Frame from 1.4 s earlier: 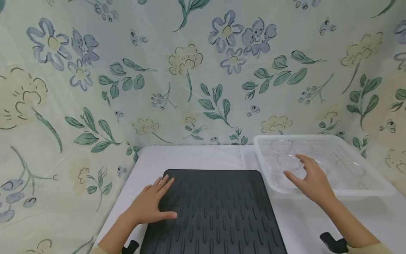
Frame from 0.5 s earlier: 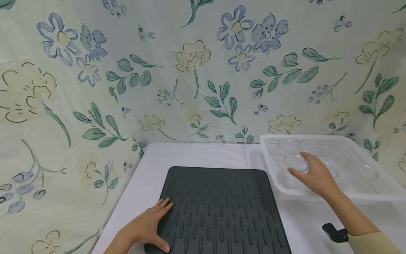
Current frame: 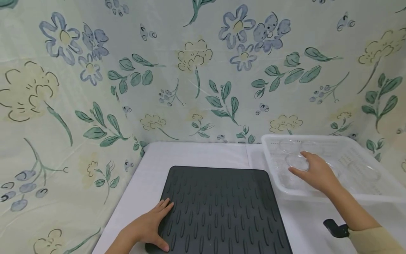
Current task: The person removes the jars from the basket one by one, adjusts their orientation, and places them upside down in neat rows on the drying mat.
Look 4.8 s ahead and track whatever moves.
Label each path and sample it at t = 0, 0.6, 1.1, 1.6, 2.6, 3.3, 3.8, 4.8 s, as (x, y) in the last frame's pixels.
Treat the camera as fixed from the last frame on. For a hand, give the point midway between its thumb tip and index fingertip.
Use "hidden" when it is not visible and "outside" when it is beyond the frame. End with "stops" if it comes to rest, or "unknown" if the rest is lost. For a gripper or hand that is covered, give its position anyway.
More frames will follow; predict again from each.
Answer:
clear plastic jar: (294, 171) (294, 171) (296, 169) (296, 165) (290, 163) (268, 172) (257, 187) (244, 207)
right hand: (300, 162) (299, 162) (302, 160) (305, 156) (298, 154) (275, 166) (263, 179) (249, 200)

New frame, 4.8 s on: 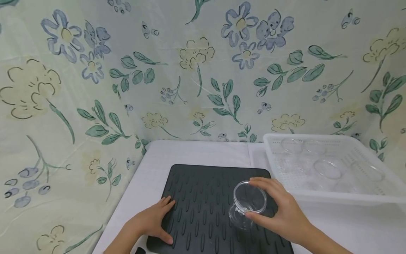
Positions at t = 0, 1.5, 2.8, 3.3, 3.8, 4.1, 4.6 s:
clear plastic jar: (246, 206) (239, 216) (229, 203) (228, 204) (230, 203) (235, 204) (239, 201)
left hand: (178, 221) (241, 208) (231, 193) (230, 194) (221, 193) (219, 197) (222, 203)
right hand: (250, 200) (241, 213) (232, 218) (230, 217) (245, 213) (255, 210) (263, 199)

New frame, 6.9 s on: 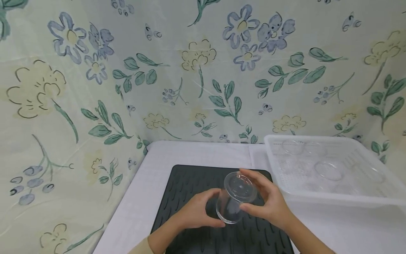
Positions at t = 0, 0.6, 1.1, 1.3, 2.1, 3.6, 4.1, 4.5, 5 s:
clear plastic jar: (235, 198) (228, 193) (222, 187) (218, 183) (201, 176) (189, 168) stops
left hand: (229, 207) (191, 221) (180, 227) unknown
right hand: (245, 187) (237, 185) (228, 179) (225, 175) (205, 167) (192, 160) (196, 160) (211, 162) (232, 164)

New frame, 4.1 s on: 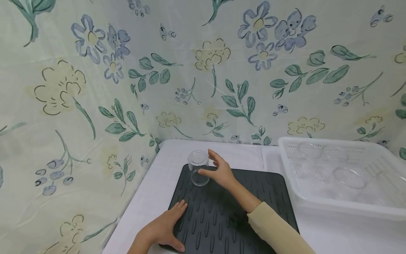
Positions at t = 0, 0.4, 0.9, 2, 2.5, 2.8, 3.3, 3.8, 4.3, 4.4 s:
right hand: (207, 160) (222, 163) (244, 166) (304, 179) (339, 187) (358, 192) (371, 187) (367, 179) (361, 179) (360, 180)

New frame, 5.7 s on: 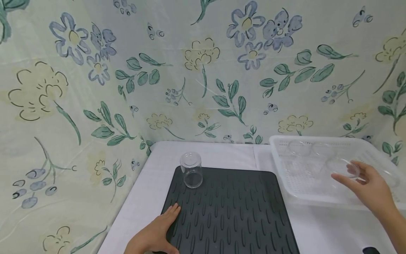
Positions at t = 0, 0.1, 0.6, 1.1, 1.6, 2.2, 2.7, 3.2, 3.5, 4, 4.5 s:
clear plastic jar: (334, 176) (335, 175) (335, 171) (330, 168) (318, 166) (303, 170) (289, 174) (279, 179) (273, 180) (262, 187) (253, 192)
right hand: (353, 168) (354, 166) (352, 162) (345, 157) (330, 157) (316, 163) (303, 167) (292, 171) (285, 173) (273, 178) (264, 183)

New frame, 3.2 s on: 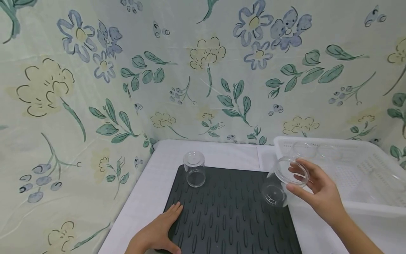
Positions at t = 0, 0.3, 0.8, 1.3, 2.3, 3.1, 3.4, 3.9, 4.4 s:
clear plastic jar: (284, 182) (277, 184) (266, 190) (257, 195) (248, 203) (242, 208) (241, 209) (241, 211) (240, 206)
right hand: (297, 175) (289, 176) (277, 181) (268, 185) (257, 192) (250, 198) (250, 199) (248, 200) (245, 210)

